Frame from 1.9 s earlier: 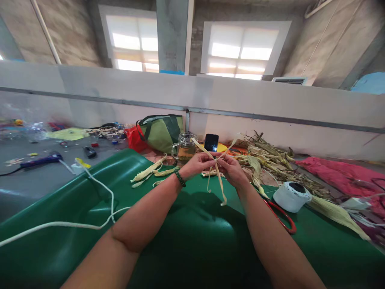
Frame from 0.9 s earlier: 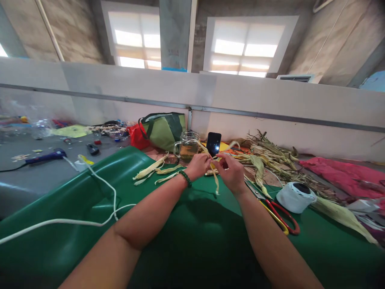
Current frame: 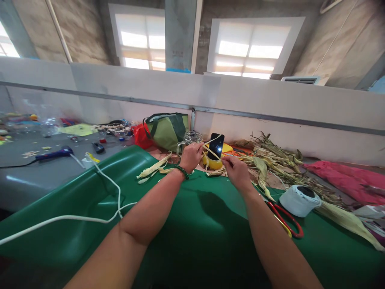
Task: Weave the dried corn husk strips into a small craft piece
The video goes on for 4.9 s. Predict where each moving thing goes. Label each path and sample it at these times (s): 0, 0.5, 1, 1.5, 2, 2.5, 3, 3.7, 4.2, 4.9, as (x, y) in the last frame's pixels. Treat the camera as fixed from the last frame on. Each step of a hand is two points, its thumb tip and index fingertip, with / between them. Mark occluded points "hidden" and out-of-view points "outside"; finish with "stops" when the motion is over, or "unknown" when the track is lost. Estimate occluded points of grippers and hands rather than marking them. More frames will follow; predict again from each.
woven corn husk strips: (207, 149) (217, 159) (218, 159) (213, 158) (215, 159) (219, 160) (212, 157) (214, 157) (214, 159) (218, 160)
left hand: (202, 147)/(205, 145) (220, 160)/(221, 158) (222, 160)/(220, 161) (216, 154)/(216, 154) (222, 159)/(219, 160) (223, 161)/(222, 162) (218, 154)/(215, 155) (219, 155)/(217, 154) (219, 159)/(215, 161) (221, 158)/(219, 157)
right hand: (222, 160)/(221, 161) (216, 160)/(217, 161) (219, 159)/(221, 162) (212, 165)/(212, 169) (211, 162)/(209, 165) (221, 155)/(221, 162) (207, 167)/(208, 173) (212, 165)/(214, 167) (208, 167)/(209, 171) (225, 158)/(226, 167)

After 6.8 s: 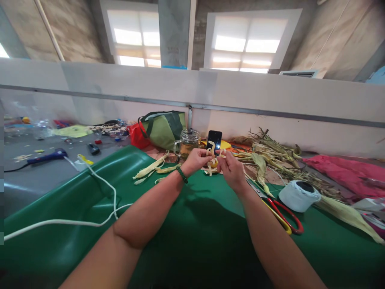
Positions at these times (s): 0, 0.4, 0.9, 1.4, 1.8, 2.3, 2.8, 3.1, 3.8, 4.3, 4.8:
woven corn husk strips: (214, 158) (214, 157) (215, 158) (219, 159) (218, 161) (230, 176) (220, 165) (223, 165) (221, 160) (212, 155) (211, 154)
left hand: (215, 159)/(213, 161) (217, 159)/(211, 163) (216, 160)/(209, 166) (213, 165)/(215, 170) (215, 166)/(218, 169) (233, 184)/(229, 187) (224, 170)/(220, 172) (227, 173)/(225, 176) (224, 163)/(221, 165) (216, 151)/(213, 155) (217, 154)/(213, 153)
right hand: (219, 157)/(214, 157) (216, 160)/(212, 160) (217, 157)/(217, 161) (223, 157)/(216, 157) (219, 158)/(219, 162) (246, 146)/(245, 155) (228, 153)/(226, 156) (235, 148)/(235, 156) (227, 149)/(224, 156) (211, 164)/(219, 174) (223, 153)/(221, 160)

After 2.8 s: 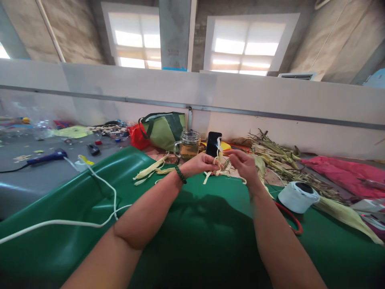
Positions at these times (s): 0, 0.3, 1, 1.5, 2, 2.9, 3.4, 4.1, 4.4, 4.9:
woven corn husk strips: (220, 165) (222, 166) (221, 161) (212, 156) (211, 155) (217, 163) stops
left hand: (223, 171)/(219, 173) (226, 174)/(224, 177) (223, 164)/(221, 166) (215, 152)/(212, 156) (216, 155)/(213, 154) (222, 169)/(222, 171) (221, 166)/(220, 162) (218, 168)/(213, 173) (221, 170)/(216, 175) (221, 160)/(217, 169)
right hand: (227, 154)/(225, 157) (234, 149)/(234, 157) (227, 150)/(223, 157) (211, 164)/(219, 174) (222, 154)/(221, 161) (216, 159)/(220, 168) (226, 151)/(223, 157) (213, 162)/(215, 166) (213, 161)/(215, 167) (223, 154)/(222, 153)

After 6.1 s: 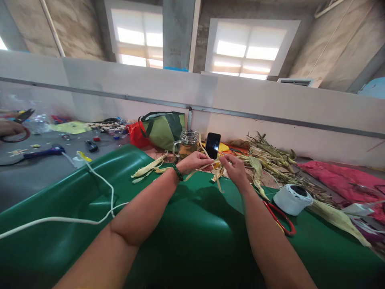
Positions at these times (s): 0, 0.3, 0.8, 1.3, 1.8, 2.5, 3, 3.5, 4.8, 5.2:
woven corn husk strips: (215, 163) (213, 165) (210, 156) (208, 156) (208, 155) (213, 158) (216, 158) (218, 162) (210, 157) (213, 160)
left hand: (219, 162)/(213, 167) (217, 163)/(212, 165) (217, 155)/(214, 157) (209, 145)/(215, 152) (215, 149)/(216, 153) (217, 156)/(213, 162) (216, 157)/(215, 163) (215, 166)/(210, 172) (214, 151)/(211, 161) (217, 153)/(212, 164)
right hand: (220, 156)/(221, 164) (223, 155)/(224, 162) (202, 163)/(205, 175) (200, 165)/(199, 177) (206, 162)/(204, 176) (222, 152)/(217, 165) (229, 151)/(221, 161) unknown

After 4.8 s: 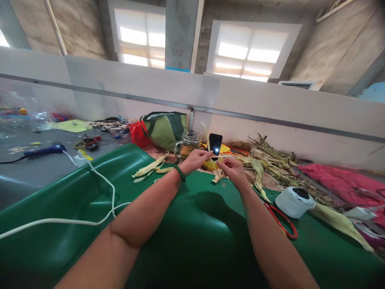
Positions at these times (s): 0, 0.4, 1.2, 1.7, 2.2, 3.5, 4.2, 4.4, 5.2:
woven corn husk strips: (212, 158) (215, 161) (211, 157) (213, 158) (209, 159) (211, 157) (202, 171) (200, 166) (209, 168)
left hand: (216, 152)/(212, 162) (220, 153)/(214, 165) (216, 156)/(211, 156) (221, 159)/(218, 160) (212, 150)/(216, 159) (214, 155)/(211, 160) (199, 172)/(198, 175) (195, 162)/(197, 167) (205, 167)/(204, 172)
right hand: (214, 163)/(219, 168) (221, 156)/(221, 166) (223, 157)/(224, 173) (207, 163)/(211, 177) (202, 165)/(202, 177) (213, 161)/(212, 162) (215, 164)/(210, 164) (213, 164)/(211, 167) (218, 160)/(214, 155)

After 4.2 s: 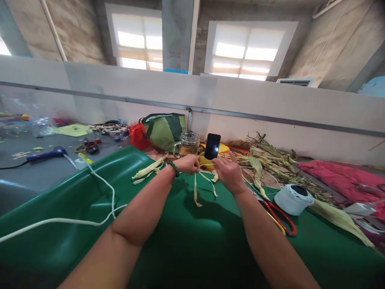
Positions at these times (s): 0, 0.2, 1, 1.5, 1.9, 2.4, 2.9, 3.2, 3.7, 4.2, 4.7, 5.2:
woven corn husk strips: (201, 171) (199, 166) (208, 168) (213, 165) (209, 160) (211, 159) (211, 158) (211, 157) (213, 160) stops
left hand: (198, 172)/(197, 175) (194, 163)/(195, 167) (204, 167)/(203, 172) (207, 167)/(205, 171) (201, 159)/(201, 162) (213, 162)/(216, 161) (215, 158)/(213, 161) (215, 159)/(212, 160) (217, 164)/(213, 163) (219, 163)/(217, 163) (213, 157)/(210, 156) (217, 160)/(213, 161)
right hand: (214, 163)/(208, 164) (212, 164)/(209, 167) (216, 160)/(213, 155) (221, 159)/(222, 160) (220, 158)/(219, 166) (210, 159)/(210, 167) (210, 162)/(209, 168) (210, 163)/(207, 163) (210, 160)/(210, 165) (214, 158)/(216, 163) (212, 164)/(209, 162) (215, 157)/(214, 166)

